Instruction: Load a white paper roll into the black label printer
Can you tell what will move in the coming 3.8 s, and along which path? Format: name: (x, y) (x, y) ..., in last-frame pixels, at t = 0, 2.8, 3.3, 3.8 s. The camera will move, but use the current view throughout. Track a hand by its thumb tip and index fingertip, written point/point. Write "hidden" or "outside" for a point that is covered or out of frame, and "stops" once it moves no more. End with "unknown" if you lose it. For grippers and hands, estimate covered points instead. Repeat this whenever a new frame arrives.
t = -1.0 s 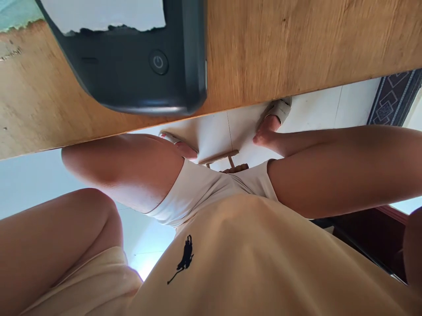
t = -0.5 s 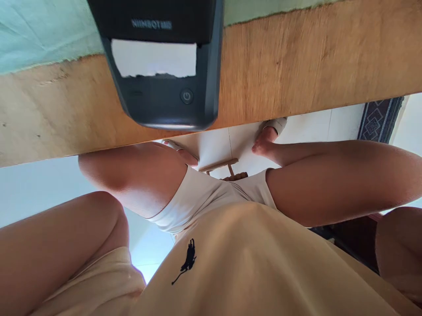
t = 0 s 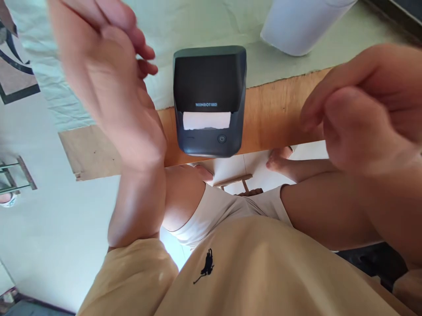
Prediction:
black label printer: (210, 101) (251, 103) (254, 88) (224, 85)
thin white paper roll with wide black core: (206, 120) (253, 106) hidden hidden
left hand: (102, 27)/(129, 32) (213, 107)/(239, 78) unknown
right hand: (337, 81)/(295, 115) (273, 96)/(258, 96) unknown

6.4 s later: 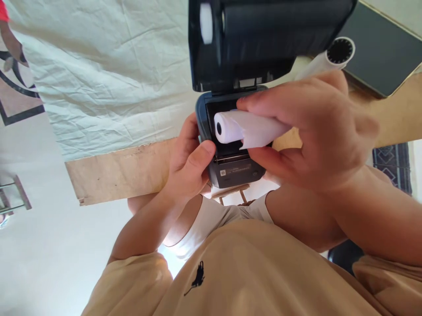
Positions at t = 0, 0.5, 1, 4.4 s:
black label printer: (225, 139) (231, 138) (236, 134) (236, 142)
thick white paper roll with narrow core: (251, 127) (237, 143) (239, 147) (244, 140)
right hand: (254, 137)/(239, 111) (245, 165)/(244, 156) unknown

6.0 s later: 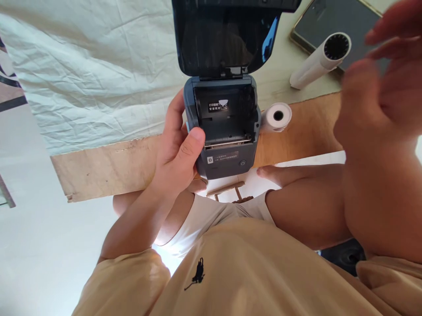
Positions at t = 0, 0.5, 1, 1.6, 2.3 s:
black label printer: (222, 126) (224, 126) (222, 127) (227, 128) (230, 131)
thin white paper roll with wide black core: (321, 61) (304, 86) (244, 122) (229, 136) (233, 164)
left hand: (190, 131)/(199, 95) (229, 90)/(219, 44) unknown
right hand: (330, 80)/(336, 38) (291, 104)/(286, 59) (239, 109)/(248, 114) (261, 155)/(263, 129) (259, 139)/(257, 83)

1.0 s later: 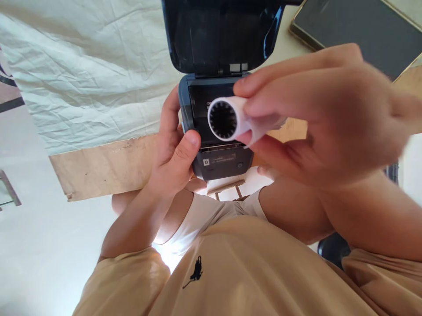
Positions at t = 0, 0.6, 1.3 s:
black label printer: (218, 126) (224, 126) (227, 130)
thin white paper roll with wide black core: (241, 120) (226, 135) (230, 164)
right hand: (234, 107)/(246, 112) (257, 154)/(260, 128) (256, 139)/(254, 79)

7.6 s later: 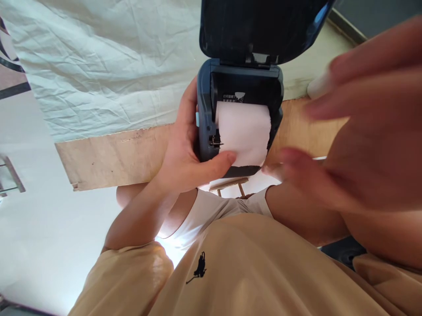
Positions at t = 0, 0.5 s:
black label printer: (239, 118) (249, 118)
thick white paper roll with narrow core: (243, 130) (246, 158)
left hand: (236, 155)/(223, 75) (242, 153)/(233, 83)

